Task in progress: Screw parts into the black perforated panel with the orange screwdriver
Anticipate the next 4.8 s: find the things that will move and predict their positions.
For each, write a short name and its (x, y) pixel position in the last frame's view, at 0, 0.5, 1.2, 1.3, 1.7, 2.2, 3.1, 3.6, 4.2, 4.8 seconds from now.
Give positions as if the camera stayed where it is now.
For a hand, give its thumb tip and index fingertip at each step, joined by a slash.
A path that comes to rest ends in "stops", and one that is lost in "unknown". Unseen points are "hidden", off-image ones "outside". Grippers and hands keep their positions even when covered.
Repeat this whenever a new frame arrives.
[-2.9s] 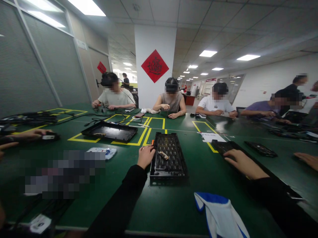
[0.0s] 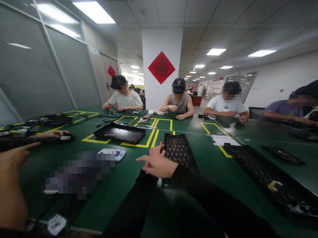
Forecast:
right hand: (145, 168)/(138, 160) (116, 174)/(108, 159) (156, 154)/(153, 152) (170, 162)/(169, 161) (178, 177)/(177, 174) stops

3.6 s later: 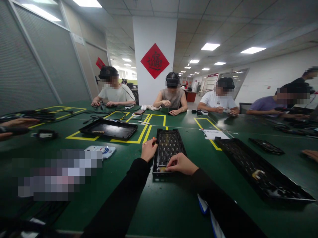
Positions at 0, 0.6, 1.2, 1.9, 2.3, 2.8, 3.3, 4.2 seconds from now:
orange-handled screwdriver: hidden hidden hidden hidden hidden hidden (154, 141) (150, 134)
left hand: (156, 144)/(157, 140) (156, 144)/(157, 140) (156, 144)/(157, 139) (156, 144)/(157, 140) (156, 144)/(157, 140) (156, 144)/(157, 140) (153, 142)/(155, 140) (149, 140)/(150, 135)

